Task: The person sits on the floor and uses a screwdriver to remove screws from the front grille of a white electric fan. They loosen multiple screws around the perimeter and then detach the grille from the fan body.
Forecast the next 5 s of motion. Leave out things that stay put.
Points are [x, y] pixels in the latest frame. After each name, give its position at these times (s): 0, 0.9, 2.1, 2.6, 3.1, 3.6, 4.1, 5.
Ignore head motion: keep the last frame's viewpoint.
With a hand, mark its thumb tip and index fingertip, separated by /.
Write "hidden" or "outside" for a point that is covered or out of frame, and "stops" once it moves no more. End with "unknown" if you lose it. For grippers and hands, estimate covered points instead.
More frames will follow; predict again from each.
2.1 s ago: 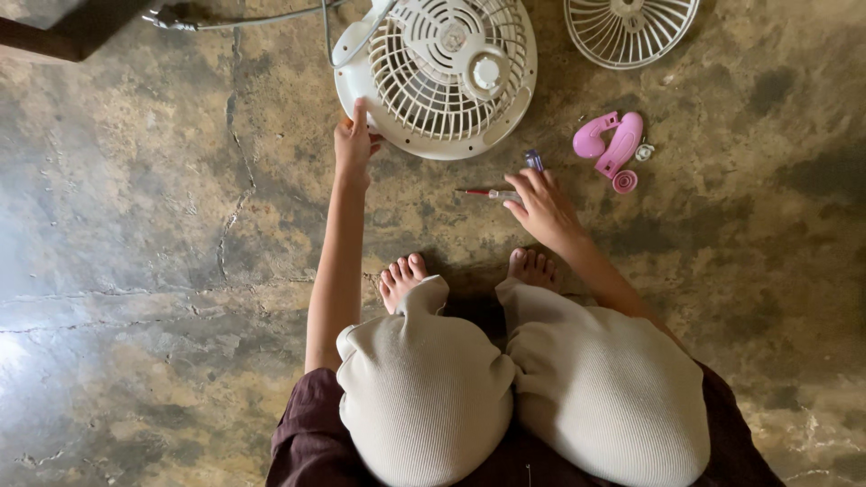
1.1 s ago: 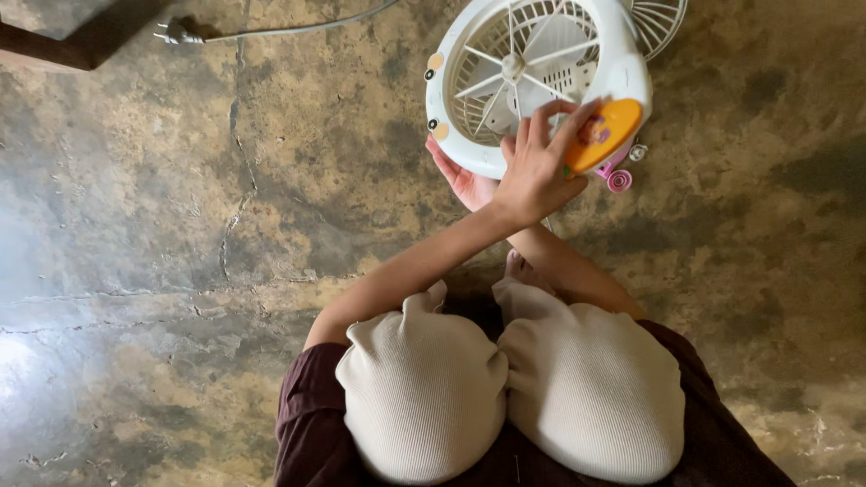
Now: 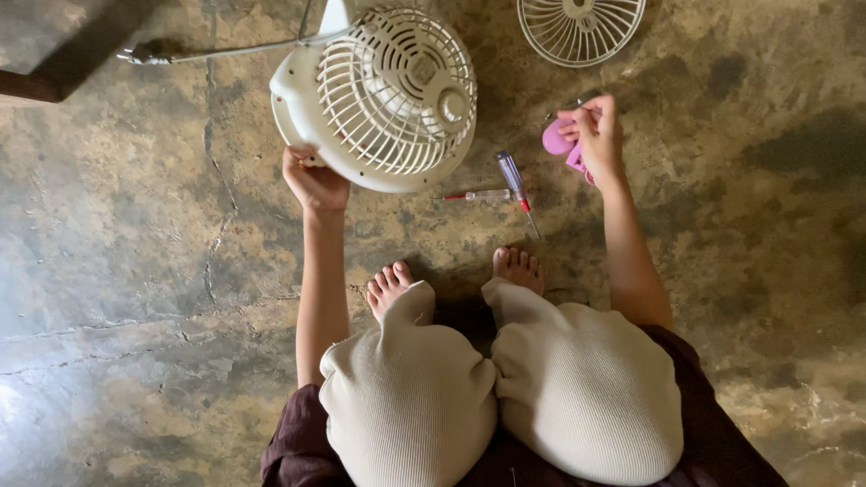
white electric fan body: [379, 95] [380, 97] [387, 94] [389, 102] [403, 105] [404, 105] [404, 105] [404, 112]
clear-handled screwdriver with red shaft: [478, 196] [478, 196] [478, 196] [471, 202] [508, 171] [486, 179] [480, 177] [478, 177]
left hand: [306, 145]/[308, 112] [314, 121]/[293, 124] [411, 135]/[376, 56] [417, 140]/[392, 57] [434, 144]/[416, 59] [435, 145]/[415, 59] [438, 142]/[414, 58] [417, 134]/[413, 118]
right hand: [581, 109]/[583, 108] [592, 94]/[600, 85] [510, 159]/[514, 145] [487, 210]/[486, 194] [517, 183]/[519, 169] [477, 181]/[483, 173] [462, 174]/[477, 175] [458, 182]/[467, 177]

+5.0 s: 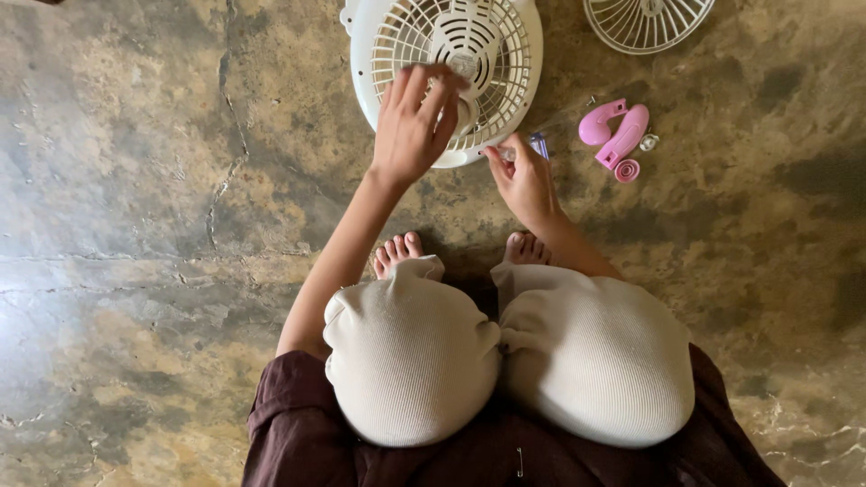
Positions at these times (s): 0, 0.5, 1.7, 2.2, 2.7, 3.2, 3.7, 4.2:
left hand: [455, 96]/[455, 78] [448, 176]/[475, 148] [483, 164]/[480, 152] [488, 159]/[486, 145] [486, 155]/[489, 154] [489, 172]/[478, 159] [492, 168]/[489, 160] [483, 165]/[477, 154]
right hand: [487, 154]/[498, 150] [495, 172]/[507, 161] [489, 174]/[490, 151] [488, 147]/[502, 138] [510, 164]/[496, 155] [486, 173]/[504, 149] [497, 168]/[494, 158] [503, 159]/[487, 147]

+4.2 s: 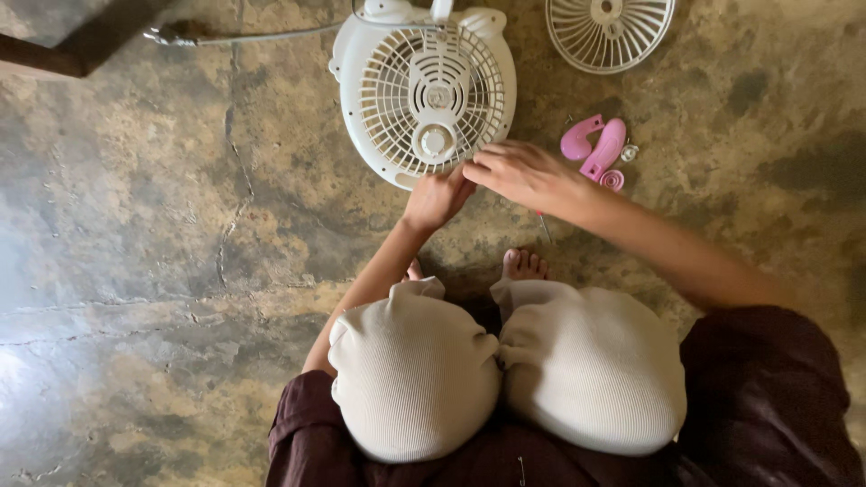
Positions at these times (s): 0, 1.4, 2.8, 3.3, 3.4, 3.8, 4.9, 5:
clear-handled screwdriver with red shaft: hidden hidden [471, 171] [474, 168] [475, 167] [477, 165] [516, 162] [516, 170]
left hand: [473, 182]/[465, 172] [477, 180]/[471, 165] [482, 172]/[466, 157] [473, 174]/[475, 164] [473, 175]/[468, 163] [476, 174]/[461, 161] [451, 173]/[458, 101] [452, 173]/[458, 100]
right hand: [489, 174]/[472, 165] [473, 175]/[482, 156] [477, 174]/[485, 160] [498, 177]/[488, 175] [483, 180]/[474, 165] [475, 175]/[491, 162] [521, 161]/[517, 157] [521, 167]/[521, 169]

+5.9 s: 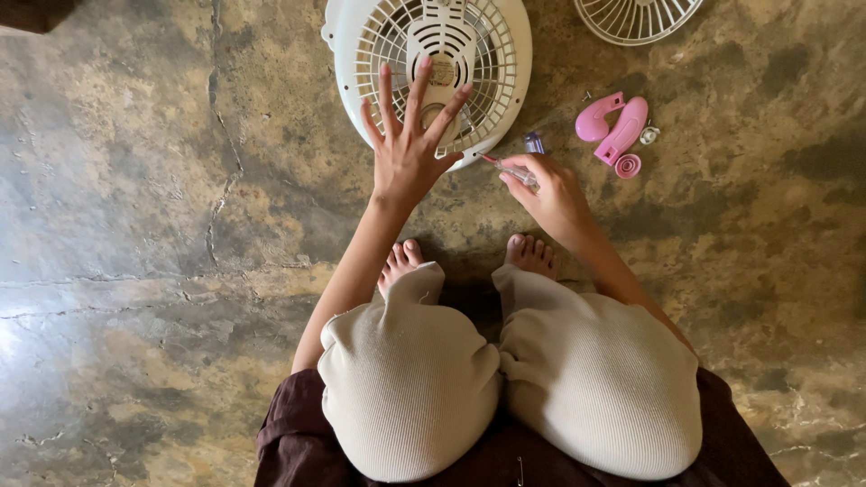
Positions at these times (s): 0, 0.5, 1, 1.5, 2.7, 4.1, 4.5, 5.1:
clear-handled screwdriver with red shaft: [513, 170] [509, 170] [499, 160] [496, 160] [528, 158] [506, 165] [498, 165] [497, 162]
left hand: [461, 163]/[467, 90] [467, 163]/[475, 87] [470, 160]/[475, 87] [473, 167]/[475, 92] [445, 151]/[469, 114] [436, 157]/[472, 116] [453, 158]/[476, 126] [485, 174]/[478, 166]
right hand: [504, 180]/[508, 162] [502, 179]/[504, 163] [492, 170]/[500, 154] [492, 167]/[503, 156] [526, 164]/[537, 163] [498, 171]/[507, 161] [494, 177]/[503, 162] [494, 178]/[490, 169]

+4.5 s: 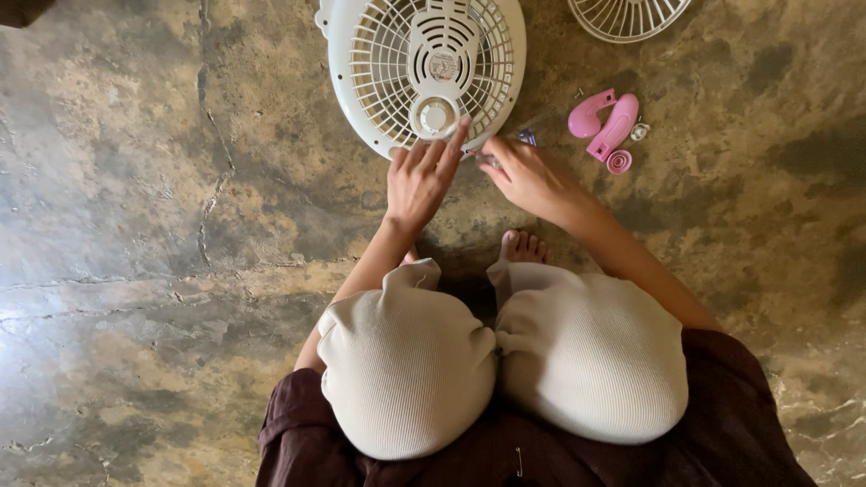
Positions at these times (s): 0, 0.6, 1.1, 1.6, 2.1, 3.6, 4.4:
left hand: [443, 152]/[465, 119] [475, 168]/[467, 160] [476, 159]/[469, 145] [477, 160]/[475, 145] [484, 158]/[471, 145] [466, 153]/[466, 148] [470, 155]/[462, 141]
right hand: [483, 170]/[492, 155] [483, 171]/[479, 162] [468, 169]/[498, 156] [482, 164]/[496, 151] [487, 156]/[499, 147] [502, 160]/[485, 150] [501, 160]/[479, 150]

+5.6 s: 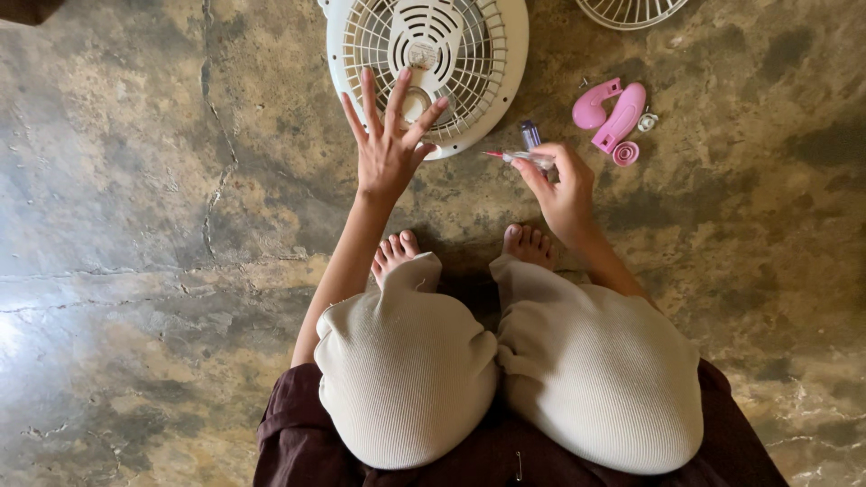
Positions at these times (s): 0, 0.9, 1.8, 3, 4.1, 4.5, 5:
clear-handled screwdriver with red shaft: [520, 157] [519, 151] [511, 144] [505, 147] [501, 158] hidden hidden
left hand: [434, 151]/[444, 100] [449, 143]/[465, 104] [448, 135]/[468, 101] [447, 133]/[471, 100] [480, 162]/[485, 144] [478, 166]/[483, 154] [486, 166]/[479, 151]
right hand: [521, 162]/[532, 151] [515, 158]/[523, 144] [505, 139]/[515, 147] [489, 149]/[503, 149] [475, 152]/[495, 151] [485, 162]/[506, 155] [482, 157]/[483, 143]

